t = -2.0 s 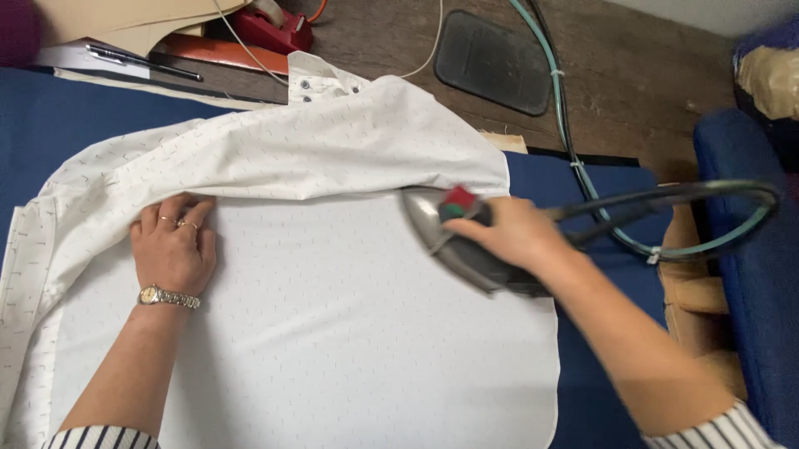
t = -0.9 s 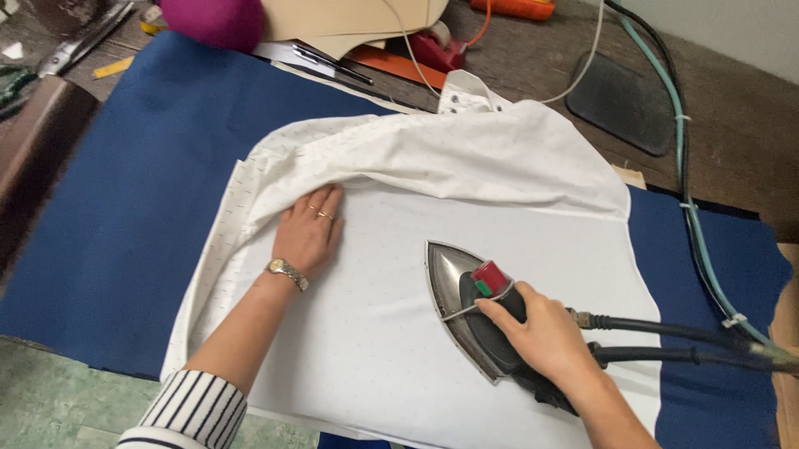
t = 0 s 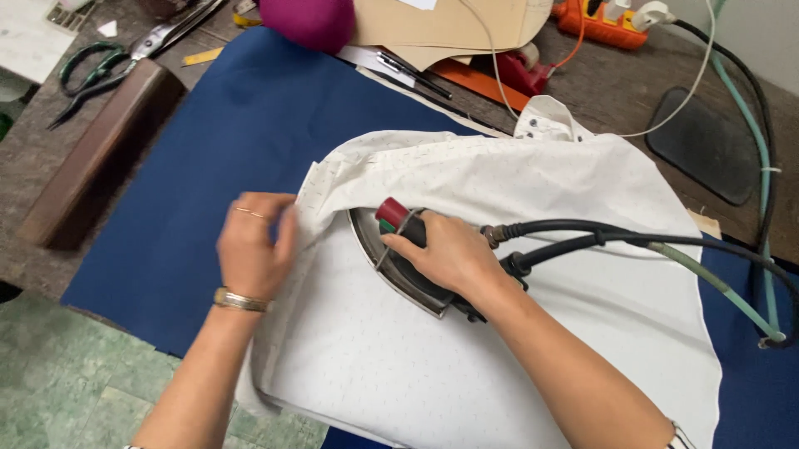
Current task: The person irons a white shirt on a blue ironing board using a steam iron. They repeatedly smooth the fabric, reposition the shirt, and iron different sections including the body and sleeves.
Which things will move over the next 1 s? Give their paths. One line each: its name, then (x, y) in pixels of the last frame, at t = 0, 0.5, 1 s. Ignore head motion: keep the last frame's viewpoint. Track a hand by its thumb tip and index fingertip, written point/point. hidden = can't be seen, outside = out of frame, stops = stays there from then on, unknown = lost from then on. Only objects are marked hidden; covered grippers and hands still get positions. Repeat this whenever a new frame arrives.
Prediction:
steam iron with black handle: (418, 262) (399, 248) (370, 255)
white patterned shirt: (474, 312) (460, 299) (457, 296)
left hand: (289, 210)/(295, 203) (286, 230)/(268, 235) (268, 246)/(261, 249)
right hand: (386, 236)/(418, 245) (357, 223)/(393, 232) (341, 244)/(380, 250)

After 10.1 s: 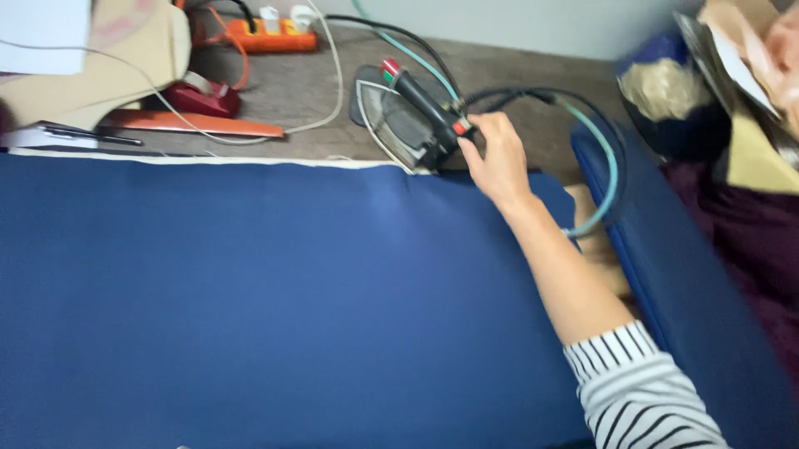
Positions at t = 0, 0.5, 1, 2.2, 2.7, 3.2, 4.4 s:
steam iron with black handle: (412, 118) (397, 117) (391, 130) stops
white patterned shirt: hidden hidden outside outside (171, 387) (228, 330) (285, 327)
right hand: (461, 142)/(467, 122) (419, 115)/(416, 80) (420, 228)/(429, 207) (487, 365)/(502, 372) unknown

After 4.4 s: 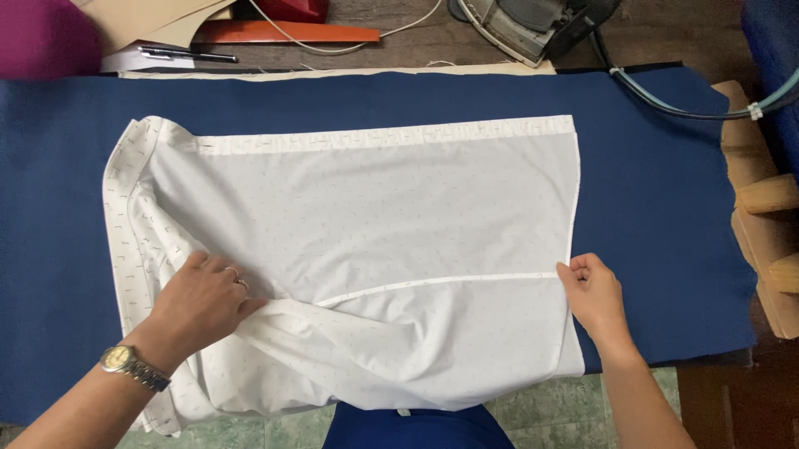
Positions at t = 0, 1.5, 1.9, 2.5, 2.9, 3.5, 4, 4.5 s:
steam iron with black handle: (524, 25) (524, 25) (524, 25) outside (349, 92) (474, 264) (405, 271) (282, 280)
white patterned shirt: (343, 262) (295, 281) (286, 273) (286, 273) (286, 273) (286, 273) (304, 285) (280, 306)
left hand: (260, 302)/(235, 301) (375, 248)/(368, 202) (408, 300)/(401, 243) (259, 312)/(220, 278) (255, 308)/(220, 272) (282, 324)/(240, 255) (268, 333)/(228, 251) (160, 261)/(155, 219)
right hand: (562, 266)/(570, 272) (469, 215)/(474, 179) (514, 76)/(529, 29) outside (455, 130)/(449, 119) (513, 277)/(519, 266) (452, 282)/(453, 252) (290, 298)/(299, 268)

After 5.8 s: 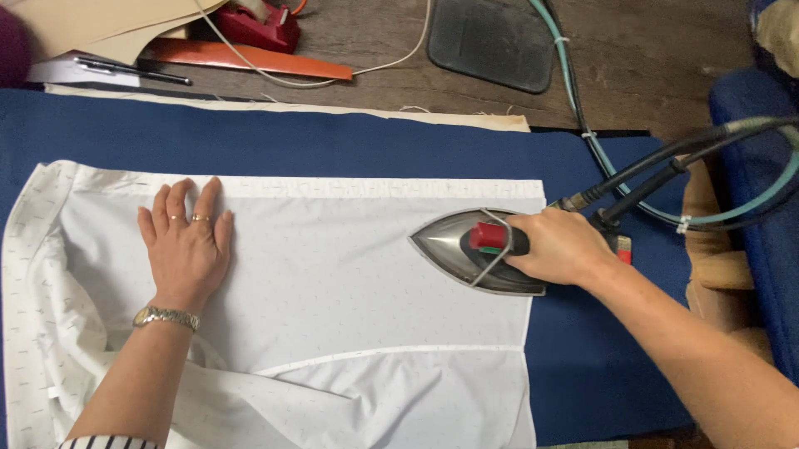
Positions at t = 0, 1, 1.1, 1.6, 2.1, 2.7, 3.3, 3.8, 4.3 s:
steam iron with black handle: (499, 252) (332, 215) (376, 214) (529, 210) (407, 224) (215, 243) (270, 291) (157, 275) (284, 312)
white patterned shirt: (275, 312) (275, 312) (275, 312) (275, 312) (275, 312) (275, 312) (292, 354) (288, 348) (284, 357)
left hand: (227, 216)/(214, 184) (167, 223)/(176, 186) (167, 225)/(173, 185) (175, 227)/(168, 190) (222, 218)/(184, 190) (99, 257)/(65, 274) (127, 286)/(104, 294) (112, 279)/(99, 287) (132, 313)/(111, 317)
right hand: (503, 255)/(514, 251) (332, 216)/(328, 210) (380, 217)/(379, 210) (546, 202)/(548, 204) (409, 229)/(415, 207) (220, 221)/(244, 197) (277, 260)/(299, 262) (192, 239)/(213, 242) (294, 300)/(317, 291)

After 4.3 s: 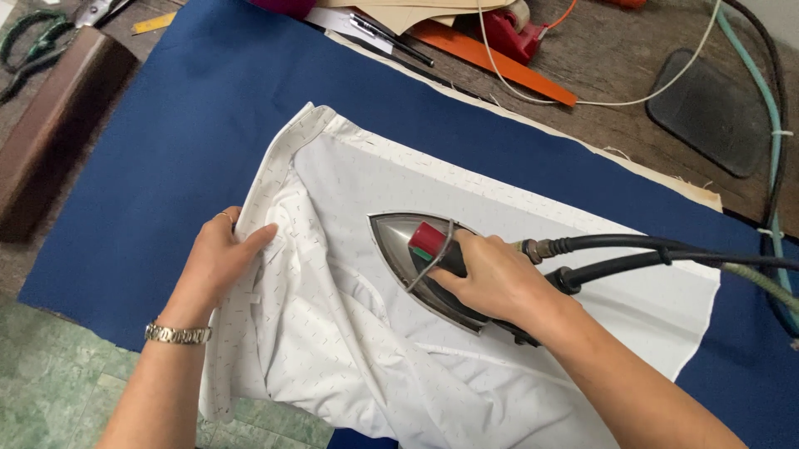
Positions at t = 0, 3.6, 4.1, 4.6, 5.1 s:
steam iron with black handle: (443, 272) outside stops
white patterned shirt: (424, 312) hidden outside outside outside
right hand: (433, 265)/(450, 265) outside (211, 411)/(269, 389) (382, 432)/(365, 400) (353, 416)/(342, 389)

